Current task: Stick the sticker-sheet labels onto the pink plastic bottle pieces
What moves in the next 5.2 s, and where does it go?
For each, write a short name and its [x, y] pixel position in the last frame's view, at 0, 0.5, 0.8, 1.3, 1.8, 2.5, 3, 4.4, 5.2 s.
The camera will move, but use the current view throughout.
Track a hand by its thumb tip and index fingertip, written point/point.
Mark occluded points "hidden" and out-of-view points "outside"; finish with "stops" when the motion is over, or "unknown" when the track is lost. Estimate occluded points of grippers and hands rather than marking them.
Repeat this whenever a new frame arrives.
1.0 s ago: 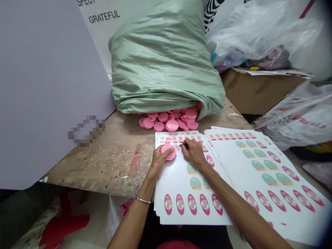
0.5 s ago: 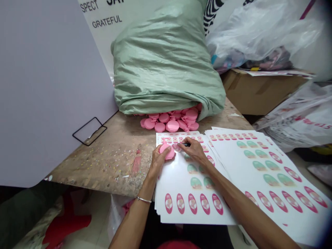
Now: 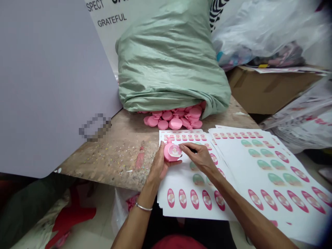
pink plastic bottle piece: [172, 151] [172, 153] [171, 154] [171, 154] [170, 156] [138, 150] [133, 153] stops
pink plastic bottle piece: [175, 123] [175, 123] [175, 123] [175, 123] [175, 123] [175, 123] [173, 123] [162, 151] [163, 151]
small black tweezers: [190, 149] [188, 151] [187, 151] [186, 151] [183, 143] [180, 120] [180, 121] [176, 143] [171, 140]
round pink label sticker: [175, 151] [173, 153] [172, 154] [171, 154] [169, 156] [146, 153] [133, 152] stops
left hand: [164, 141]/[173, 143] [164, 143]/[175, 144] [163, 142]/[174, 144] [162, 142]/[173, 143] [176, 157]/[174, 151] [140, 145]/[137, 149] [151, 144]/[150, 139] [163, 144]/[164, 144] [164, 146]/[166, 146]
right hand: [181, 147]/[179, 148] [179, 149]/[177, 149] [178, 149]/[176, 149] [177, 150]/[175, 149] [171, 150]/[176, 138] [173, 125]/[181, 121] [173, 124]/[181, 120] [176, 142]/[176, 144] [168, 141]/[175, 142]

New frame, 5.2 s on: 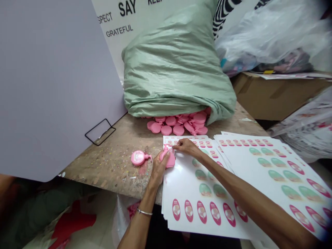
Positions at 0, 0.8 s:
pink plastic bottle piece: [169, 158] [169, 165]
small black tweezers: [176, 146] [189, 159]
round pink label sticker: [170, 148] [172, 162]
left hand: [170, 152]/[171, 153] [158, 151]/[173, 153]
right hand: [173, 147]/[179, 149] [178, 158]/[175, 156]

